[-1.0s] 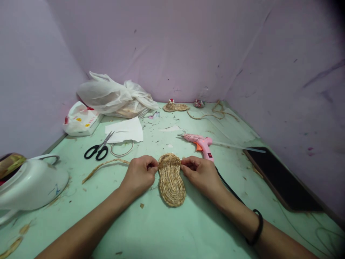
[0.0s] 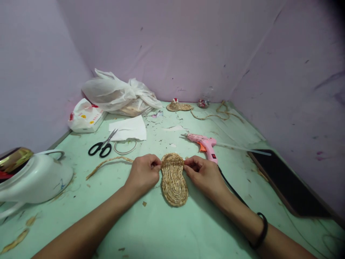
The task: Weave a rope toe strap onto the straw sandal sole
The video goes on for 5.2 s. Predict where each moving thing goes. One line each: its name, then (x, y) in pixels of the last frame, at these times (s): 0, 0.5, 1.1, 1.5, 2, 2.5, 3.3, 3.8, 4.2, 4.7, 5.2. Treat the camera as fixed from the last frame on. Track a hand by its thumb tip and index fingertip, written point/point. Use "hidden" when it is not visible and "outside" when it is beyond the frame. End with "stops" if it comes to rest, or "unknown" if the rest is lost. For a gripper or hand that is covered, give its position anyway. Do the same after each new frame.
left hand: (158, 167)/(161, 169) (156, 168)/(160, 172) (156, 168)/(159, 171) (155, 167)/(158, 171) (155, 167)/(158, 170) (155, 167)/(157, 170) (155, 168)/(158, 170) (156, 167)/(158, 169) (156, 166)/(158, 169) (156, 166)/(159, 169) (156, 171)/(157, 176)

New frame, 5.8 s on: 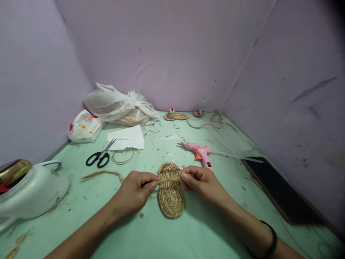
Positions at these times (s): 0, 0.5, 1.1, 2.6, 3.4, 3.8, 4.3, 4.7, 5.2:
braided straw rope: (121, 178) (119, 176) (124, 194) (130, 174) (122, 172) (123, 174) (124, 188) (123, 180) (102, 198)
right hand: (180, 175)/(181, 182) (187, 169)/(185, 172) (178, 178)/(177, 184) (187, 169)/(188, 173) (184, 169)/(183, 168) (183, 176)/(183, 174) (178, 182)/(178, 180) (185, 173)/(185, 171) (181, 173)/(177, 176)

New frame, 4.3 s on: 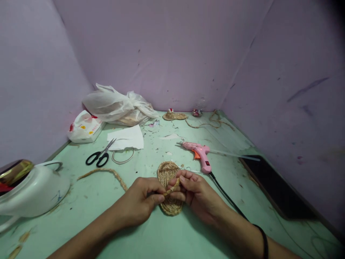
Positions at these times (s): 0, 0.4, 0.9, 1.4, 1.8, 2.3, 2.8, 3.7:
braided straw rope: (125, 186) (124, 178) (104, 196) (108, 194) (112, 195) (120, 192) stops
left hand: (164, 198)/(164, 205) (158, 191)/(162, 198) (144, 176)/(156, 174) (152, 175)/(158, 175) (154, 172)/(160, 171) (157, 172)/(160, 173) (154, 174)/(158, 174) (155, 176)/(159, 176)
right hand: (177, 179)/(177, 178) (184, 171)/(183, 169) (180, 171)/(176, 174) (182, 180)/(179, 179) (185, 170)/(182, 171) (183, 174)/(181, 173) (180, 173)/(179, 174) (179, 174)/(180, 174)

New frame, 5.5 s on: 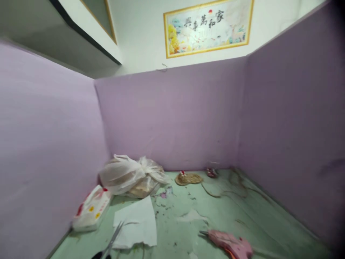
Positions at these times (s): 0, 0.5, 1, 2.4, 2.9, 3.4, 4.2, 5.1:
left hand: (152, 210)/(154, 203) (171, 212)/(176, 209) outside outside outside outside outside outside

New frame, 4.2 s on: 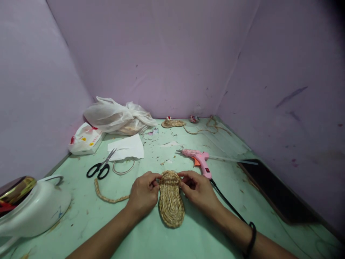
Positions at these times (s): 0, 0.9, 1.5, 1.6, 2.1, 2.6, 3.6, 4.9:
woven straw sandal sole: (171, 199) (171, 199) (171, 199) (171, 199) (171, 199) (171, 199) (171, 199) (179, 188)
braided straw rope: (125, 198) (127, 198) (130, 198) (130, 198) (129, 197) (131, 196) (126, 189) (107, 211)
left hand: (156, 186)/(163, 180) (158, 186)/(162, 178) (158, 185)/(161, 177) (158, 185)/(161, 177) (158, 185)/(161, 178) (157, 184)/(161, 178) (164, 194)/(175, 184) (140, 176)/(139, 179)
right hand: (180, 182)/(177, 176) (181, 183)/(182, 182) (184, 185)/(182, 184) (184, 184)/(182, 184) (184, 188)/(182, 184) (181, 186)/(182, 182) (183, 186)/(183, 189) (181, 179)/(182, 172)

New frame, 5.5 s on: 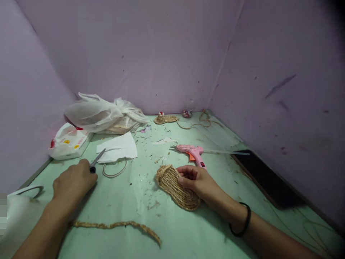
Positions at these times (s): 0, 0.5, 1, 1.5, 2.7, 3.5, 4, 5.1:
black-handled scissors: (95, 162) (100, 160) (162, 201) (160, 203) (155, 203) (153, 198) (146, 195) (149, 194)
left hand: (89, 172)/(87, 173) (101, 164)/(103, 156) (155, 218)/(165, 199) (153, 222)/(158, 212) (151, 216)/(152, 208) (144, 212)/(151, 194) (145, 197)/(150, 202) (148, 195)/(154, 201)
right hand: (176, 182)/(175, 173) (178, 181)/(177, 173) (178, 184)/(177, 177) (178, 185)/(177, 180) (176, 186)/(176, 181) (178, 185)/(175, 182) stops

